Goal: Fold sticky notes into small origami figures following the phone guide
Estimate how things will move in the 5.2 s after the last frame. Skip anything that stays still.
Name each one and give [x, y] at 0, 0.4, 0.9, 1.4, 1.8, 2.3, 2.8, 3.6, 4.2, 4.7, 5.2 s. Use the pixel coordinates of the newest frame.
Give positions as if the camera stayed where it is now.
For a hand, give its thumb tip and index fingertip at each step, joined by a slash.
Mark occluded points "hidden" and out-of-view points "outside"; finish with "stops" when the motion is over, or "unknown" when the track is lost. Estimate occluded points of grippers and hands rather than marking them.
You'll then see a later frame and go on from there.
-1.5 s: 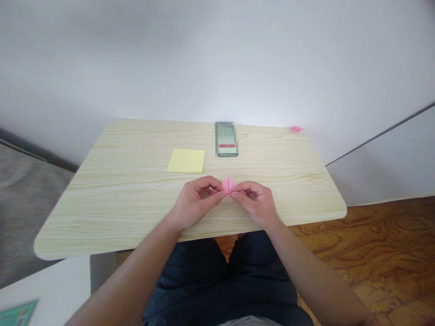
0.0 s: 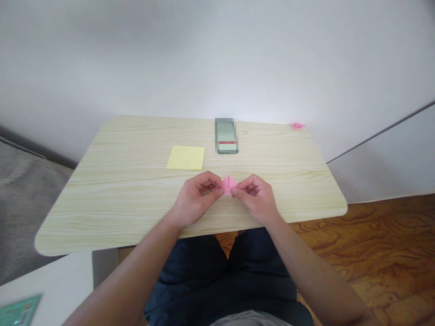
left hand: [226, 191]/[222, 189] [225, 190]/[222, 187] [227, 191]/[224, 189] [228, 193]/[225, 183] [228, 191]/[224, 194] [225, 188]/[221, 194] [225, 187]/[221, 194] [222, 183]/[222, 190] [224, 187]/[227, 177] [227, 190]/[229, 183] [222, 186]/[222, 185]
right hand: [232, 190]/[241, 191] [234, 189]/[235, 176] [230, 196]/[230, 193] [227, 193]/[230, 197] [230, 192]/[231, 196] [238, 191]/[238, 199] [237, 191]/[238, 200] [236, 188]/[232, 195] [232, 189]/[229, 194] [228, 190]/[224, 195] [234, 187]/[236, 201]

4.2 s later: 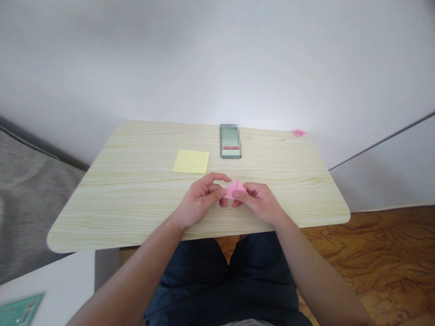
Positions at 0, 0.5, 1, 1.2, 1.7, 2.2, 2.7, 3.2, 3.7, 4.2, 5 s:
pink sticky note origami: [235, 189] [235, 191] [233, 190] [232, 190] [231, 190] [232, 194] [232, 197] [232, 198] [235, 198] stops
left hand: [228, 190]/[230, 181] [230, 194]/[232, 187] [226, 190]/[226, 188] [226, 197]/[230, 189] [227, 192]/[229, 189] [231, 193]/[230, 196] [229, 193]/[229, 192] [228, 192]/[228, 195] [232, 196]/[233, 195] [230, 194]/[231, 196] [233, 199]/[232, 197]
right hand: [235, 193]/[232, 198] [232, 194]/[227, 199] [237, 191]/[239, 205] [239, 189]/[240, 203] [245, 180]/[241, 177] [238, 194]/[239, 194] [237, 194]/[238, 193] [237, 194]/[237, 193] [238, 193]/[236, 191] [240, 194]/[238, 193] [241, 192]/[244, 190]

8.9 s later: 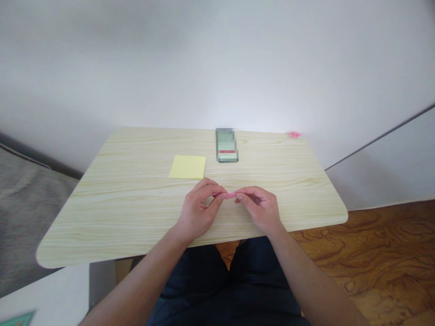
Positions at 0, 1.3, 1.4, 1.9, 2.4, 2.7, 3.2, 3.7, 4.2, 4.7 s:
pink sticky note origami: [230, 196] [227, 172] [227, 170] [230, 169] [229, 172] [229, 172] [228, 168] [229, 166] stops
left hand: [225, 195]/[230, 195] [221, 172]/[224, 172] [222, 169]/[224, 169] [228, 169]/[228, 170] [224, 167]/[223, 171] [226, 169]/[225, 170] [224, 168]/[224, 173] [228, 171]/[229, 174] [225, 171]/[225, 174] [226, 173]/[229, 171]
right hand: [239, 195]/[236, 194] [232, 172]/[229, 174] [232, 171]/[230, 173] [233, 170]/[231, 173] [235, 171]/[231, 174] [235, 171]/[231, 173] [237, 170]/[233, 172] [239, 167]/[234, 171] [240, 171]/[241, 166] [239, 173]/[238, 164]

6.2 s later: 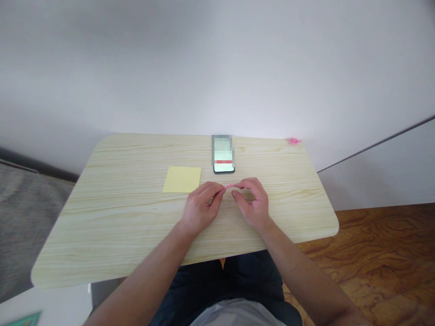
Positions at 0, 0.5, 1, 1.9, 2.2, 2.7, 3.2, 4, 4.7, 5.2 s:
left hand: [223, 193]/[227, 192] [222, 193]/[226, 192] [222, 193]/[227, 192] [223, 193]/[228, 188] [223, 192]/[227, 185] [224, 193]/[225, 180] [220, 190]/[227, 182] [222, 192]/[227, 182] [221, 190]/[225, 184] [222, 189]/[225, 190]
right hand: [236, 192]/[237, 187] [235, 193]/[234, 186] [235, 194]/[235, 186] [235, 193]/[232, 189] [233, 195]/[229, 190] [226, 201]/[221, 194] [224, 207]/[218, 195] [225, 209]/[223, 198] [227, 196]/[227, 195] [224, 199]/[225, 202]

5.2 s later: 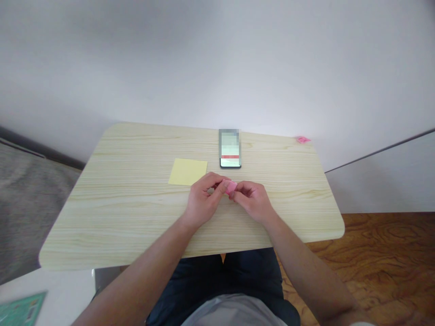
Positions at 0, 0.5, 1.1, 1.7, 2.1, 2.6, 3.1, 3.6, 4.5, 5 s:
left hand: [230, 184]/[232, 185] [230, 184]/[233, 187] [230, 185]/[229, 172] [229, 183]/[230, 180] [228, 182]/[227, 181] [229, 185]/[228, 185] [231, 187]/[229, 187] [231, 188]/[229, 188] [233, 187]/[233, 192] [231, 185]/[230, 188]
right hand: [230, 194]/[231, 197] [228, 194]/[236, 186] [232, 191]/[236, 178] [232, 195]/[231, 188] [235, 185]/[231, 183] [234, 186]/[235, 191] [234, 186]/[235, 189] [235, 187]/[236, 190] [234, 188]/[231, 194] [232, 189]/[236, 186]

